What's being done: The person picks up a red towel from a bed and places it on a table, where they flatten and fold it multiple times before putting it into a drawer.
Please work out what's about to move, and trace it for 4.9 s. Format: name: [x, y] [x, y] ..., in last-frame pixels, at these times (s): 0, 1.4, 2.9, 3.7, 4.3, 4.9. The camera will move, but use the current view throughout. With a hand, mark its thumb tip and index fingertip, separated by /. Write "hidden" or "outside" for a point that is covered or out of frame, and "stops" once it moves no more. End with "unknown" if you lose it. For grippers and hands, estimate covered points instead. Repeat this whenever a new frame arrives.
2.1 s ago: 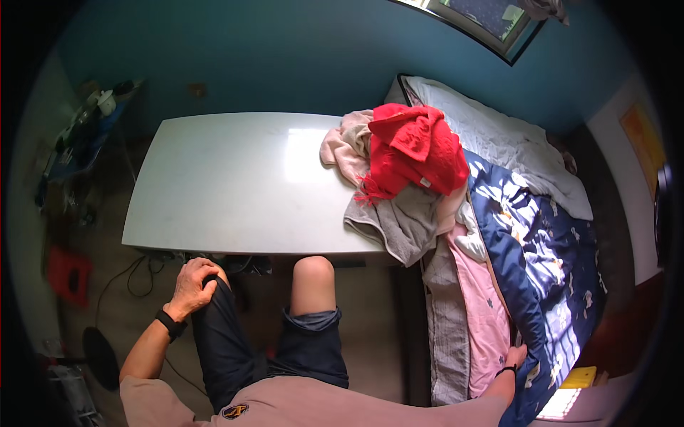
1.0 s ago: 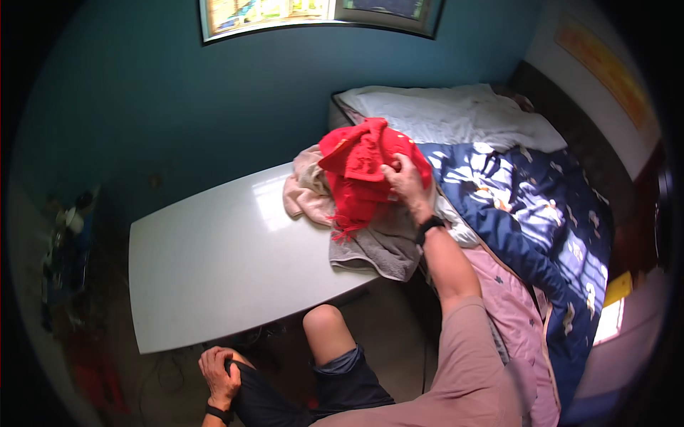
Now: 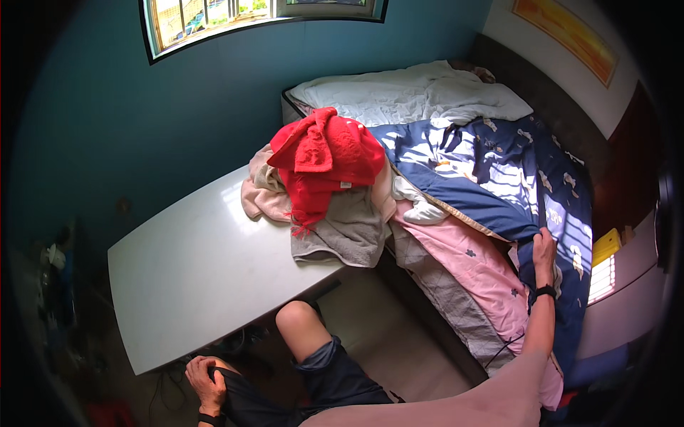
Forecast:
red towel with gold lettering: [310, 143] [240, 321] [207, 304] [212, 292] stops
navy patterned quilt: [508, 187] [485, 186] stops
left hand: [217, 373]/[211, 365] [232, 348]/[192, 318] [104, 315]/[103, 310] [128, 332]/[109, 325] [133, 358]/[134, 357] [134, 369]/[139, 375]
right hand: [538, 233]/[537, 233] [283, 404]/[260, 406] [292, 176]/[287, 176] [319, 243]/[315, 231] [369, 360]/[369, 360] [364, 353]/[367, 354]

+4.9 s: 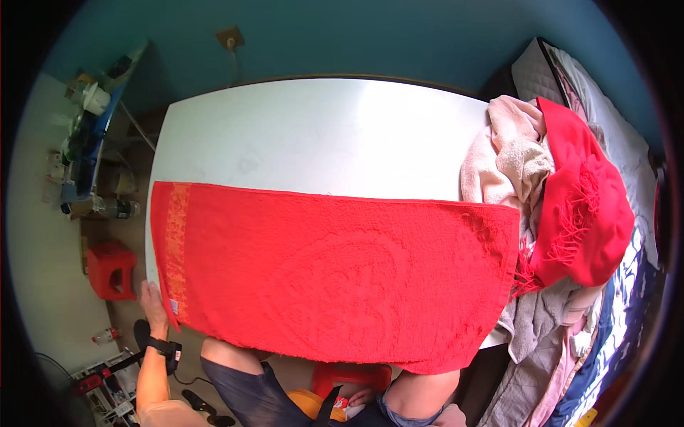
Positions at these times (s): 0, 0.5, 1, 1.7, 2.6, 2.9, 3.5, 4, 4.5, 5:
red towel with gold lettering: [331, 275] [331, 275] [331, 275] [331, 275] [321, 253] [312, 251] [313, 250] [312, 250] [313, 261] [314, 253]
pile of red, pink and grey cloths: [550, 213] [550, 213] [550, 213] [549, 189] [562, 205] stops
left hand: [150, 284]/[156, 287] [156, 266]/[156, 264] [185, 256]/[165, 228] [197, 259]/[179, 231] [196, 225]/[178, 194] [182, 234]/[163, 206] [176, 281]/[163, 253] [181, 279]/[163, 251] [191, 274]/[167, 242] [192, 266]/[176, 237]
right hand: [418, 377]/[417, 374] [404, 348]/[404, 345] [520, 340]/[505, 338] [527, 208]/[527, 191] [456, 217]/[464, 183] [458, 217]/[466, 184] [458, 277]/[469, 244] [461, 280]/[476, 247] [451, 274]/[472, 238] [453, 268]/[470, 234]

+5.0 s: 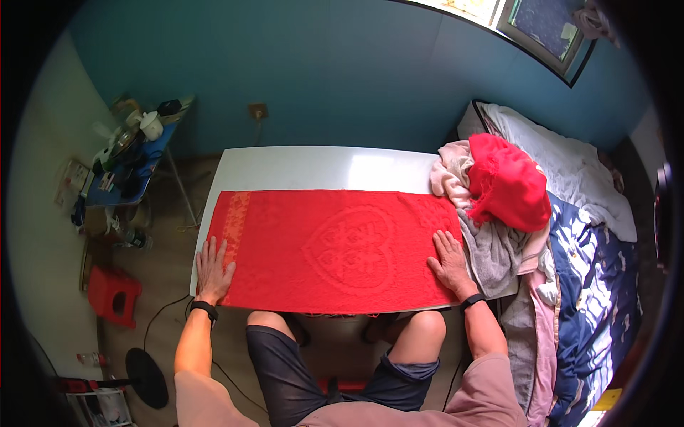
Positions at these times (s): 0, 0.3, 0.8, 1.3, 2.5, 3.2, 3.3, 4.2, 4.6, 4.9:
red towel with gold lettering: [333, 251] [336, 250] [336, 245] [313, 249] [290, 248] [260, 251] [256, 252] [259, 256] [256, 256] [238, 277]
left hand: [232, 266]/[223, 241] [233, 266]/[221, 239] [338, 283]/[329, 248] [361, 266]/[357, 257] [322, 279]/[323, 269] [237, 288]/[236, 285] [229, 287]/[228, 284] [207, 289]/[203, 288] [199, 285]/[194, 282] [186, 289]/[181, 285]
right hand: [429, 261]/[436, 235] [434, 261]/[444, 235] [451, 260]/[455, 256] [387, 249]/[387, 235] [381, 185]/[383, 179] [273, 176]/[264, 175] [257, 177]/[251, 175] [237, 202]/[224, 199] [264, 195]/[253, 183] [339, 194]/[317, 179]

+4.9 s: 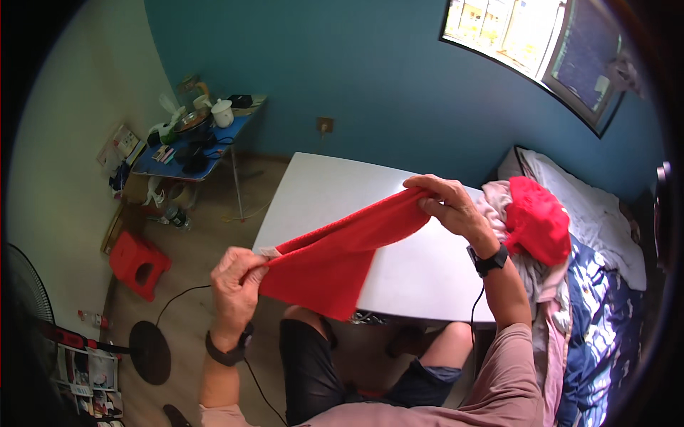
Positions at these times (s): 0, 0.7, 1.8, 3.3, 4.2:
red towel with gold lettering: [333, 256] [438, 345] [396, 273] [394, 271] [403, 258]
left hand: [268, 263]/[266, 258] [361, 293]/[335, 298] [353, 210]/[345, 213] [349, 211]/[349, 208] [364, 205]/[360, 184]
right hand: [422, 203]/[408, 188] [511, 309]/[507, 304] [445, 259]/[449, 236] [446, 228]/[446, 226] [429, 215]/[438, 196]

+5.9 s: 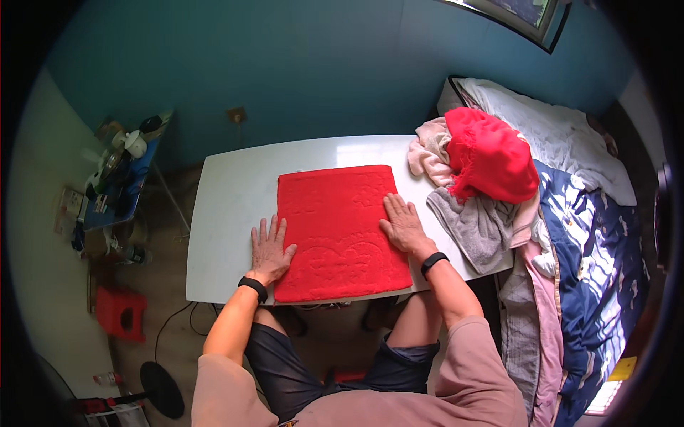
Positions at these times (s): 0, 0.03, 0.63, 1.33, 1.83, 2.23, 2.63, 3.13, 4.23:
red towel with gold lettering: [340, 233] [340, 233] [340, 233] [340, 233] [340, 233] [340, 233] [338, 244] [345, 293] [340, 247]
left hand: [294, 248]/[281, 220] [293, 248]/[279, 221] [315, 281]/[300, 251] [303, 270]/[283, 240] [312, 256]/[298, 227] [300, 309]/[294, 269] [284, 303]/[296, 282] [246, 280]/[255, 271] [310, 219]/[297, 193]
right hand: [379, 223]/[386, 197] [381, 223]/[389, 197] [337, 276]/[338, 244] [367, 244]/[373, 214] [369, 242]/[373, 213] [388, 292]/[382, 252] [395, 294]/[377, 271] [435, 267]/[429, 253] [346, 216]/[348, 190]

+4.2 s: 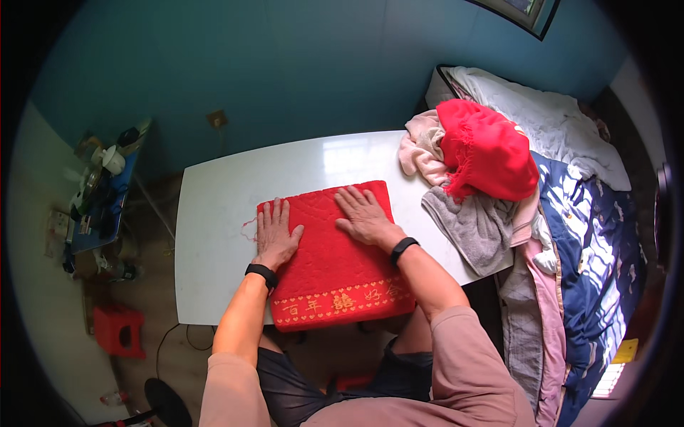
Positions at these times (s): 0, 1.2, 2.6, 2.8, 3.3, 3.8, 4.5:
left hand: [300, 228]/[284, 201] [267, 259]/[248, 232] [317, 291]/[294, 265] [305, 292]/[276, 267] [324, 300]/[300, 271] [299, 299]/[276, 271] [306, 218]/[292, 191]
right hand: [338, 222]/[338, 194] [370, 227]/[376, 199] [331, 295]/[329, 265] [358, 282]/[360, 252] [343, 291]/[345, 260] [395, 274]/[401, 246] [325, 216]/[325, 188]

